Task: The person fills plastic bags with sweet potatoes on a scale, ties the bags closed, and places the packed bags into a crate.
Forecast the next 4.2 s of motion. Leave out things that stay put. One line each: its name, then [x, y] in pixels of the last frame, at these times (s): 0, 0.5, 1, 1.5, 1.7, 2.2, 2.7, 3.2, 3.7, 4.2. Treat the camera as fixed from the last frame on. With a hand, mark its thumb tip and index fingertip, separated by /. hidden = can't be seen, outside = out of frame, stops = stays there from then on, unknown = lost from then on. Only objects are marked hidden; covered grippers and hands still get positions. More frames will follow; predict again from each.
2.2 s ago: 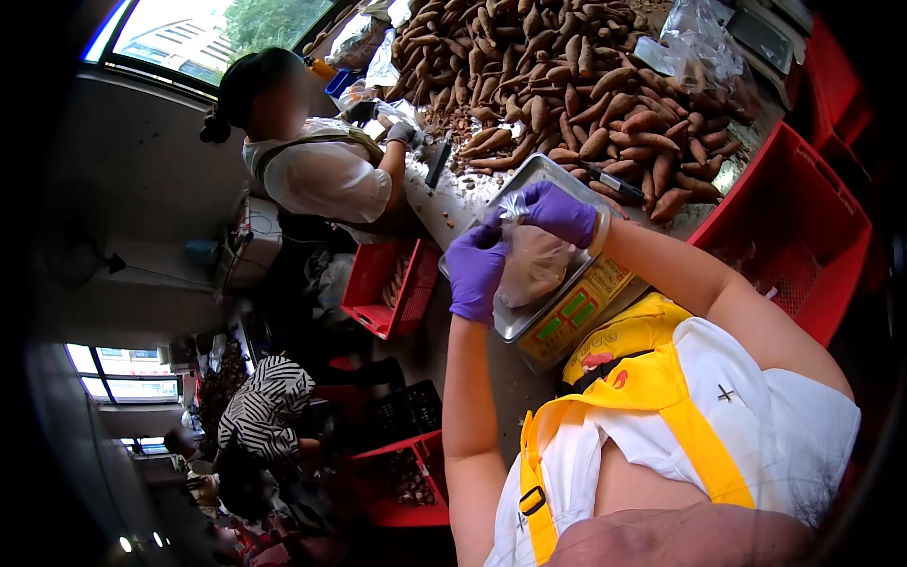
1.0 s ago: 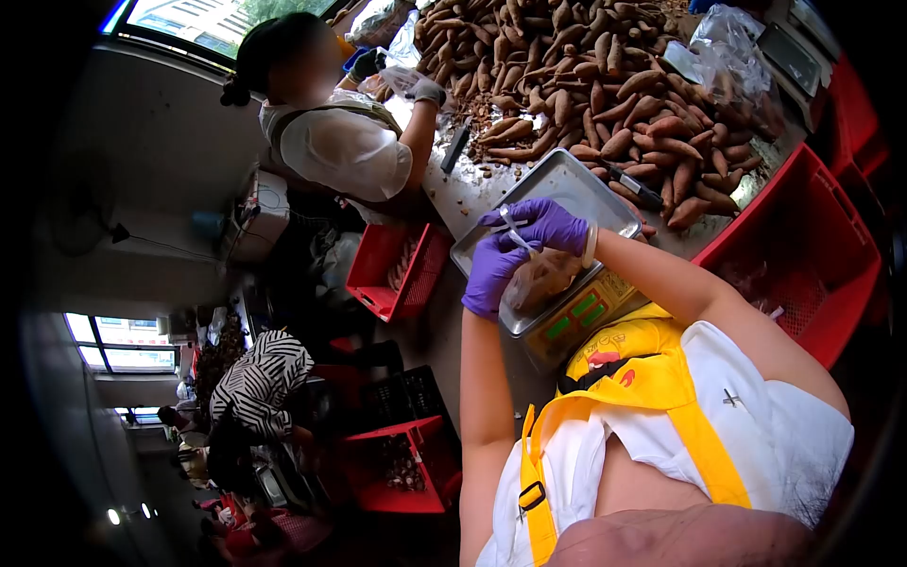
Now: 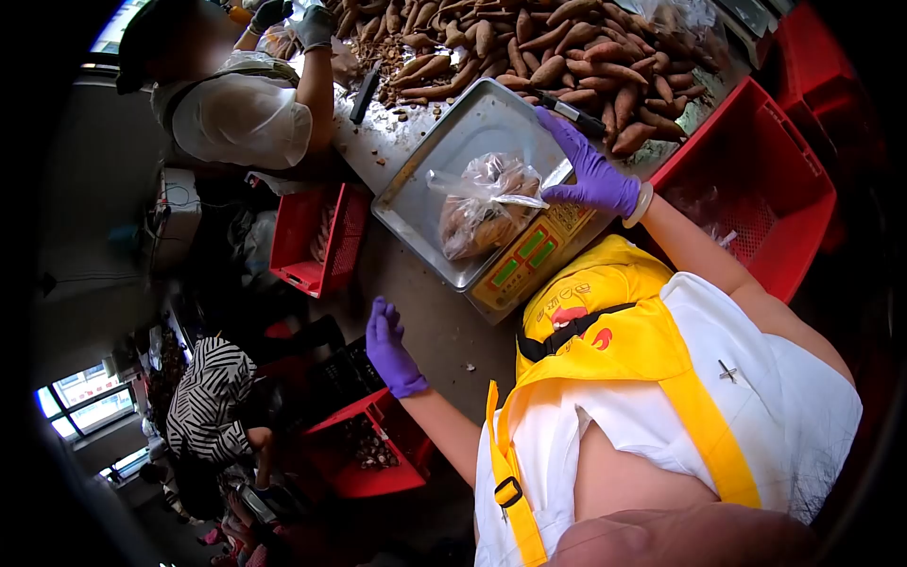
clear plastic bag of sweet potatoes: [486, 207] [481, 221] [767, 147] [749, 177] [726, 170] [716, 168] stops
clear plastic bag of sweet potatoes: hidden [537, 37] [537, 37] [537, 37] [537, 37] [537, 37] [500, 7] [467, 127] [511, 159] [511, 159]
left hand: [382, 316]/[379, 301] [436, 355]/[438, 345] outside outside outside [416, 78]/[414, 71] [462, 384]/[462, 378] [416, 263]/[380, 248] [443, 280]/[390, 260] [530, 188]/[470, 129]
right hand: [543, 197]/[541, 115] [490, 221]/[469, 199] [789, 139]/[767, 114] [772, 168]/[765, 162] [741, 155]/[738, 157] [681, 31]/[702, 16] outside [432, 15]/[419, 31] [592, 112]/[573, 49] [508, 170]/[493, 70]

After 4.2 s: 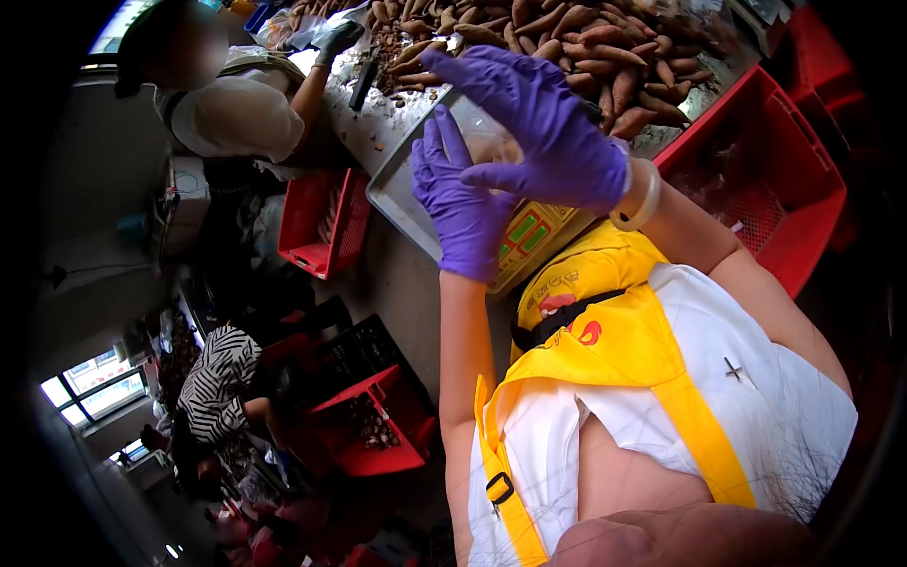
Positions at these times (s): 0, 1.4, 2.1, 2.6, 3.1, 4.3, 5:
clear plastic bag of sweet potatoes: [489, 145] [496, 175] [479, 182] [488, 180] [493, 192] [594, 94] [633, 130]
left hand: [509, 173]/[445, 117] [419, 169]/[418, 146] [401, 183]/[393, 174] [402, 189]/[392, 163] [454, 173]/[442, 151] [427, 267]/[414, 244] [401, 328]/[392, 309]
right hand: [474, 157]/[447, 64] [461, 160]/[414, 120] [513, 152]/[508, 164] [534, 198]/[528, 186] [450, 167]/[433, 162] [610, 53]/[590, 53] [619, 98]/[629, 66]

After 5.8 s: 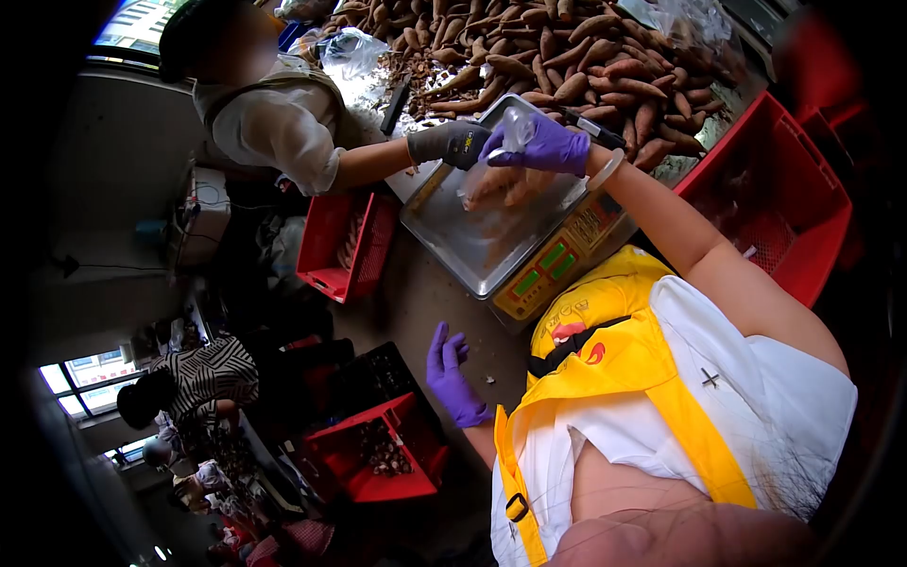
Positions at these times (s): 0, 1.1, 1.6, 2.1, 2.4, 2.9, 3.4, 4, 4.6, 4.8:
clear plastic bag of sweet potatoes: [507, 173] [510, 175] [675, 148] [765, 212] [757, 181] [760, 191] stops
clear plastic bag of sweet potatoes: [683, 23] [683, 23] [683, 23] [683, 23] [683, 23] [699, 22] [691, 19] [530, 165] [536, 180] [540, 183]
left hand: [449, 344]/[443, 328] [454, 349]/[450, 333] [483, 295]/[483, 274] [585, 190]/[588, 180] [614, 180]/[613, 173] [605, 184]/[600, 176] [554, 222]/[549, 205] [572, 236]/[555, 203] [528, 184]/[466, 149] [499, 184]/[470, 159]
right hand: [498, 166]/[489, 143] [509, 146]/[499, 144] [669, 118]/[681, 82] [768, 208]/[773, 190] [757, 172]/[769, 171] outside outside [534, 87]/[547, 116] [600, 204]/[594, 198] [621, 190]/[611, 196]

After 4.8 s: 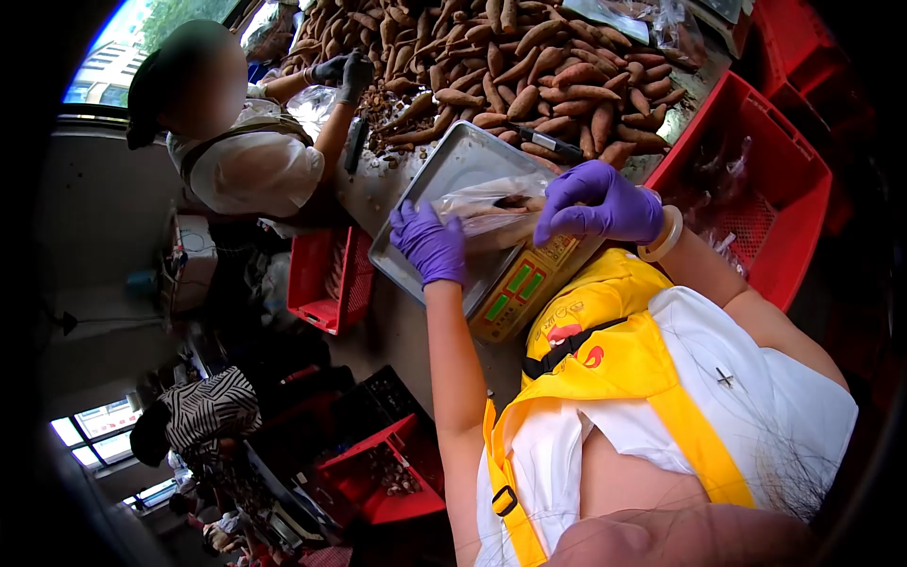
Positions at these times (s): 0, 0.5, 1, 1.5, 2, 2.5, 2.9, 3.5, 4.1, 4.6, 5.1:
clear plastic bag of sweet potatoes: [493, 213] [456, 227] [465, 245] [467, 246] [460, 252] [464, 247] [453, 263] [451, 255] [462, 247] [456, 250] [455, 254]
left hand: [454, 218]/[422, 198] [367, 272]/[373, 263] [395, 287]/[399, 275] [413, 292]/[381, 278] [382, 312]/[391, 294] [389, 316]/[398, 296] [376, 340]/[375, 298] [369, 339]/[365, 296] [404, 309]/[370, 272] [413, 302]/[356, 277] [415, 292]/[377, 263]
right hand: [554, 229]/[545, 236] [511, 157]/[511, 167] [485, 252]/[473, 246] [518, 223]/[506, 204] [481, 250]/[472, 232] [449, 305]/[420, 300] [454, 271]/[439, 260] [468, 232]/[448, 243] [480, 231]/[466, 217] [472, 228]/[460, 208] [485, 238]/[456, 206]

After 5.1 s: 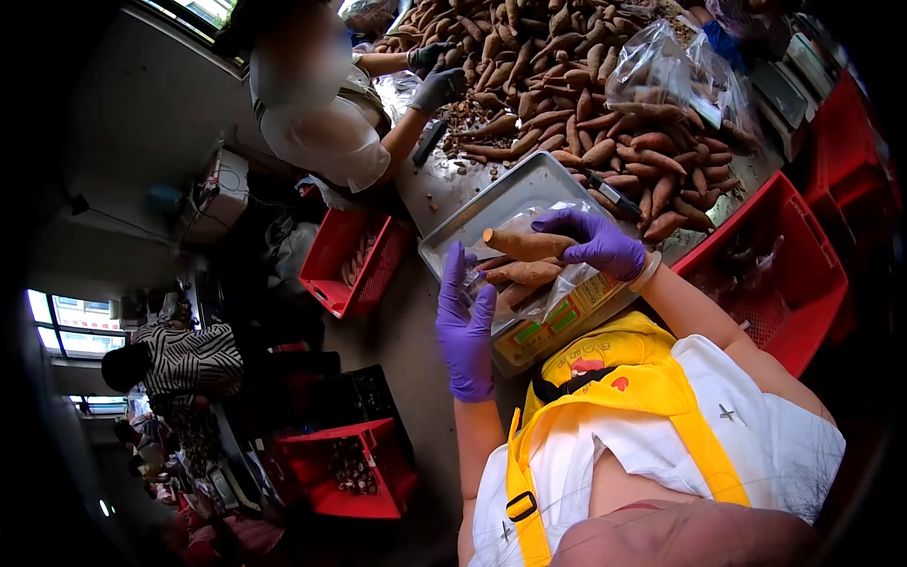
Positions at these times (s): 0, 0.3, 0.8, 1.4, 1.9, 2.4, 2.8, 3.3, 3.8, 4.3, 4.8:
clear plastic bag of sweet potatoes: [527, 266] [535, 265] [523, 271] [544, 262] [544, 262] [544, 262] [544, 262] [525, 262] [510, 261] [520, 259] [518, 248]
sweet potato with a cut end: [529, 245] [531, 264] [523, 254] [532, 254] [533, 255] [629, 159] [623, 117] hidden hidden hidden hidden
long thin sweet potato: hidden hidden hidden hidden hidden [533, 253] [533, 253] [533, 253] [496, 256] [502, 249] [582, 143]
left hand: [493, 287]/[459, 250] [511, 283]/[490, 250] [482, 291]/[443, 258] [501, 326]/[431, 306] [501, 297]/[450, 270] [481, 327]/[429, 307] [529, 297]/[474, 280] [438, 301]/[460, 264] [443, 300]/[449, 260] [448, 287]/[456, 251] [466, 298]/[455, 288]
right hand: [565, 258]/[541, 223] [567, 274]/[544, 239] [558, 262]/[538, 237] [561, 255]/[546, 233] [567, 255]/[566, 240] [647, 162]/[638, 156] [615, 180]/[630, 131] [545, 250]/[535, 242] [507, 264]/[499, 243] [520, 253]/[509, 238] [605, 152]/[597, 157]

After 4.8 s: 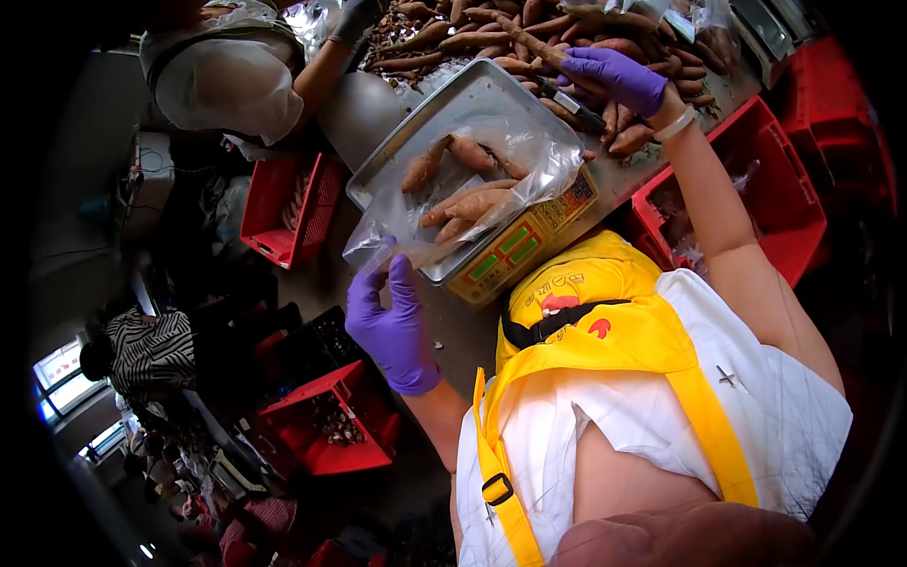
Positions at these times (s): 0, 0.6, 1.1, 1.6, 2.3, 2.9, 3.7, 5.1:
clear plastic bag of sweet potatoes: [461, 187] [475, 185] [489, 182] [488, 196] [496, 210] [484, 204] [471, 215] [760, 210]
long thin sweet potato: [537, 47] [491, 41] hidden hidden hidden hidden hidden hidden
left hand: [401, 262]/[387, 246] [410, 281]/[375, 269] [357, 264]/[399, 247] [401, 238]/[358, 220] [407, 236]/[405, 190] [426, 188]/[415, 166] [419, 211]/[408, 173] [542, 163]/[520, 141]
right hand: [567, 57]/[555, 62] [576, 59]/[573, 21] [564, 178]/[569, 153] [581, 152]/[582, 129] [509, 158]/[466, 151] [465, 147]/[453, 158] [477, 194]/[448, 182] [760, 217]/[759, 215]

